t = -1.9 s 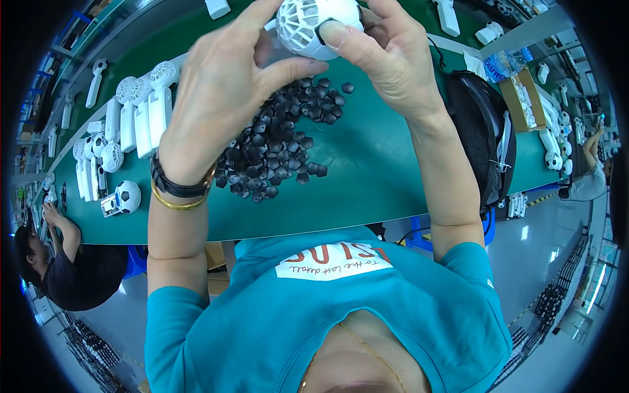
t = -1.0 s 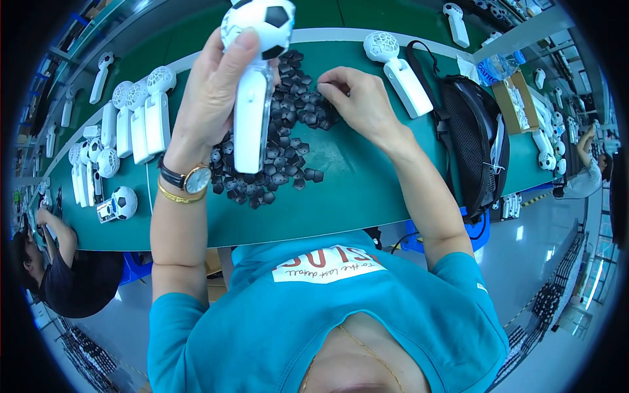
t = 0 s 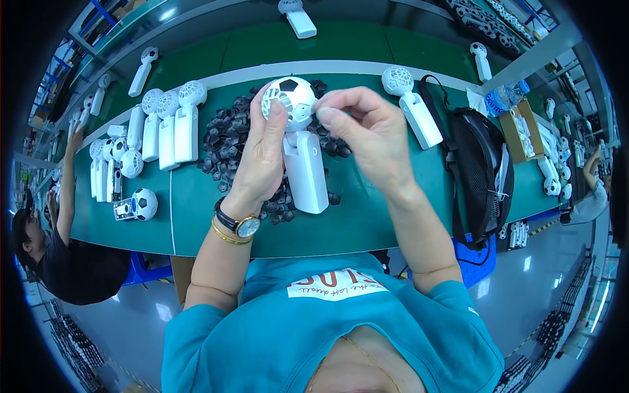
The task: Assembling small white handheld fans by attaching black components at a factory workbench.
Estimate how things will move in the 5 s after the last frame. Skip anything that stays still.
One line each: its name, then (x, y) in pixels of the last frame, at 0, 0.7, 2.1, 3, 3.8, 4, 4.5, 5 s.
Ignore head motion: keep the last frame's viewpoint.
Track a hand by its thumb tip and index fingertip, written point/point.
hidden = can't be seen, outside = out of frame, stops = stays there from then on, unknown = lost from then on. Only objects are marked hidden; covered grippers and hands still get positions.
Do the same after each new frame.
white handheld fan with soccer-ball head: (299, 142) (306, 134) (348, 20) (327, 48) stops
white handheld fan with soccer-ball head: (298, 19) (298, 19) (296, 17) (279, 106) (280, 111) (276, 111) (260, 106) (264, 114)
left hand: (275, 102)/(284, 85) (322, 101)/(300, 74) (307, 35)/(294, 2) (264, 118)/(290, 118) (302, 145)/(295, 119) (302, 153)/(293, 124) (282, 143)/(274, 117) (268, 132)/(268, 110)
right hand: (325, 110)/(325, 105) (324, 103)/(329, 96) (368, 25)/(374, 13) (362, 127)/(371, 123) (308, 152)/(314, 152) (320, 142)/(322, 143) (334, 108)/(337, 100) (341, 115)/(347, 111)

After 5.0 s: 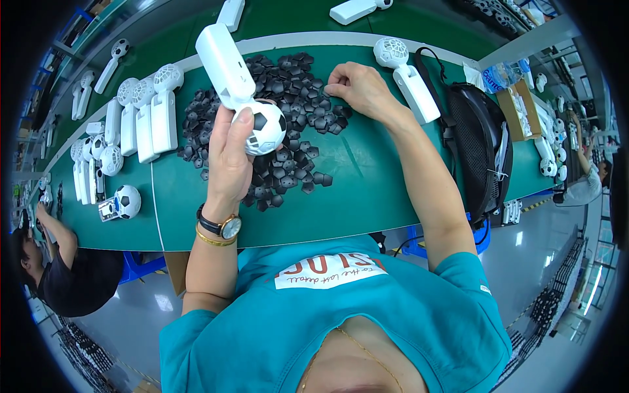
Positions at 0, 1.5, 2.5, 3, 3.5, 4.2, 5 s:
white handheld fan with soccer-ball head: (241, 90) (238, 95) (227, 83) (267, 70) (271, 75) (305, 103) (294, 128)
small black pentagon piece: hidden hidden hidden (291, 96) (295, 86) (340, 60) hidden
left hand: (249, 111)/(249, 87) (259, 120)/(244, 87) (240, 77)/(254, 55) (248, 58)/(268, 37) (255, 59)/(275, 36) (326, 101)/(312, 41) (278, 93)/(277, 78)
right hand: (330, 88)/(336, 83) (350, 105)/(351, 101) (351, 118)/(345, 110) (300, 96)/(304, 86) (302, 73)/(325, 46) (347, 66)/(329, 39) (332, 92)/(331, 94)

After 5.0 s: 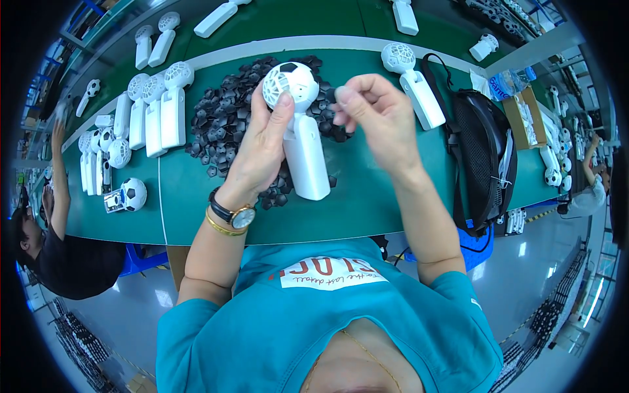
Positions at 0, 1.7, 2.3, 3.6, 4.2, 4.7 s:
white handheld fan with soccer-ball head: (300, 128) outside stops
white handheld fan with round grille head: (163, 39) (210, 9) (291, 6) (381, 88) stops
white handheld fan with soccer-ball head: (143, 46) (143, 46) (143, 46) (279, 42) (258, 118) (241, 97)
left hand: (286, 93)/(285, 79) (235, 12)/outside (266, 29)/(276, 1) (216, 51)/(237, 30) (276, 137)/(266, 105) (253, 124)/(248, 91)
right hand: (338, 95)/(338, 96) (347, 98)/(346, 94) (366, 79)/(382, 52) (332, 94)/(357, 42) (304, 173)/(304, 128) (337, 137)/(330, 125)

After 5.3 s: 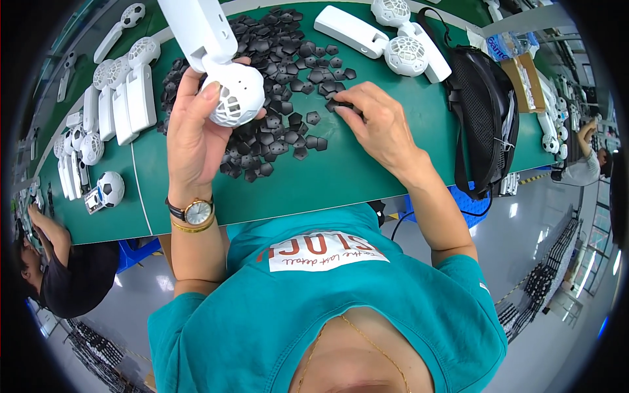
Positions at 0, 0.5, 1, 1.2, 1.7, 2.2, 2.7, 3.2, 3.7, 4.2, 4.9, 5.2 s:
white handheld fan with soccer-ball head: (216, 57) (227, 58) (246, 59) (251, 62) (246, 71) (209, 65) (219, 69) (209, 78) (209, 80) (203, 70) (216, 51) (231, 38)
small black pentagon piece: (332, 104) (314, 102) (286, 99) (278, 108) (264, 104) hidden hidden hidden hidden hidden hidden hidden
small black pentagon piece: hidden hidden hidden hidden hidden hidden (281, 102) (253, 116) hidden hidden hidden hidden
small black pentagon piece: hidden hidden hidden hidden hidden hidden hidden hidden hidden (346, 68) (332, 64) (283, 76)
left hand: (212, 84)/(218, 49) (211, 82)/(233, 50) (243, 93)/(250, 56) (246, 95)/(253, 58) (266, 102)/(256, 63) (213, 85)/(227, 62) (222, 81)/(205, 48) (214, 86)/(247, 67) (230, 106)/(217, 68) (218, 82)/(207, 52) (193, 49)/(214, 17) (206, 31)/outside
right hand: (341, 111)/(340, 99) (336, 111)/(333, 102) (295, 106)/(290, 93) (287, 105)/(283, 94) (293, 96)/(291, 90) (321, 123)/(317, 112) (286, 110)/(284, 98) (263, 114)/(267, 104) (259, 114)/(251, 103) (350, 74)/(349, 60) (333, 67)/(337, 62) (286, 84)/(278, 62)

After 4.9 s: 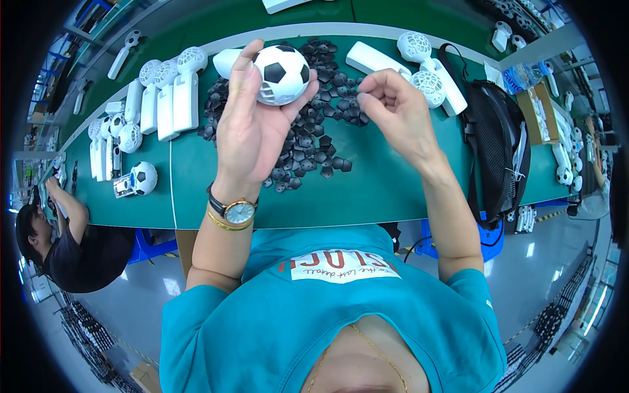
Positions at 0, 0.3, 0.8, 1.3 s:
white handheld fan with soccer-ball head: (263, 72) (278, 63) (286, 65) (285, 67)
small black pentagon piece: (360, 94) (319, 101) (312, 84) (311, 82)
left hand: (247, 67)/(264, 42) (260, 54)/(281, 28) stops
right hand: (361, 97)/(364, 93) (322, 107)/(316, 89) (316, 89)/(323, 79) (316, 89)/(328, 69)

